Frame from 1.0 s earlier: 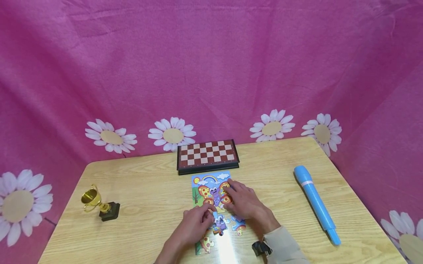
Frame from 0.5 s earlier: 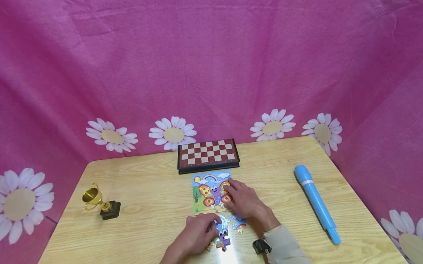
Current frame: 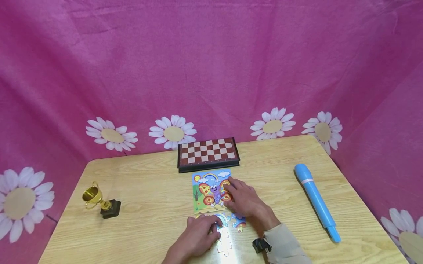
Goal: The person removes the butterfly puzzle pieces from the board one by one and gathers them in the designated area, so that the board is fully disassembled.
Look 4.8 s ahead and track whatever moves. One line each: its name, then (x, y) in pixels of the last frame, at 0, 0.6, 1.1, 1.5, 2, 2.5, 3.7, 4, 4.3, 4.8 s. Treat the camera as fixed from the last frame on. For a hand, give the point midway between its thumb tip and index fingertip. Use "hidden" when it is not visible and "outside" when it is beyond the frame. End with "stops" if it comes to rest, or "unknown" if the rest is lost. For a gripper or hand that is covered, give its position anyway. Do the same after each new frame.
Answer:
left hand: (223, 225) (217, 205) (217, 194) (220, 190) (223, 186) (221, 187) (223, 183) (223, 182) (222, 184) (224, 193)

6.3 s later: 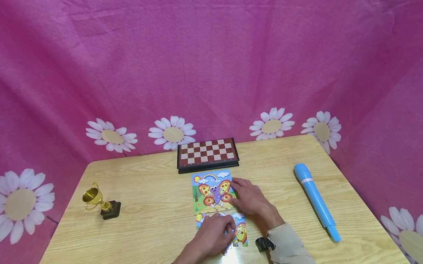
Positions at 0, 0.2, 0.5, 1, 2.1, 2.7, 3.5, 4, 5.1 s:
green corner puzzle piece with orange wing: (202, 204) (202, 204) (202, 204) (202, 204) (202, 204) (202, 204) (203, 204) (202, 204) (201, 229)
left hand: (236, 228) (236, 229) (235, 226) (220, 210) (204, 201) (203, 200) (202, 199) (201, 196) (201, 217)
right hand: (232, 187) (231, 188) (231, 188) (231, 188) (226, 196) (223, 201) stops

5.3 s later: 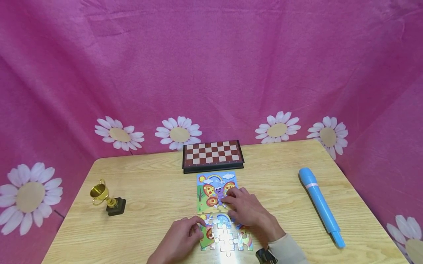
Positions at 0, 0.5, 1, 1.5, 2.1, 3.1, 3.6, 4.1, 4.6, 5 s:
green corner puzzle piece with orange wing: (207, 237) (208, 254) (210, 259) stops
left hand: (206, 225) (207, 242) (210, 249) (211, 220) (213, 202) (217, 200) (218, 199) (219, 195) (221, 199) (221, 206)
right hand: (226, 202) (226, 202) (226, 202) (227, 201) (228, 201) (235, 196) stops

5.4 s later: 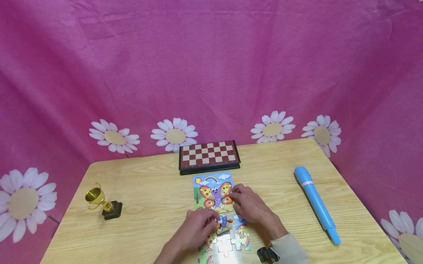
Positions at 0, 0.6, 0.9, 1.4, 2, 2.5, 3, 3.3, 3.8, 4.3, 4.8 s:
puzzle piece with purple butterfly body: (223, 223) (226, 243) (227, 251) (230, 260) stops
left hand: (221, 217) (223, 235) (222, 244) (224, 253) (221, 227) (221, 211) (223, 203) (224, 200) (226, 199) (225, 199) (224, 194)

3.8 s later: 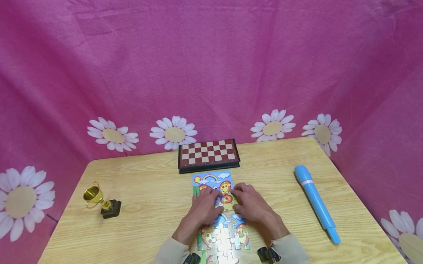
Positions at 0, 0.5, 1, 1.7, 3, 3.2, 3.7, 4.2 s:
corner puzzle piece with round orange wing: (227, 201) (227, 200) (226, 200) (221, 205) (238, 242) (243, 249) (248, 260) (248, 263)
left hand: (225, 198) (224, 198) (223, 193) (219, 195) (237, 231) (241, 236) (249, 245) (249, 248)

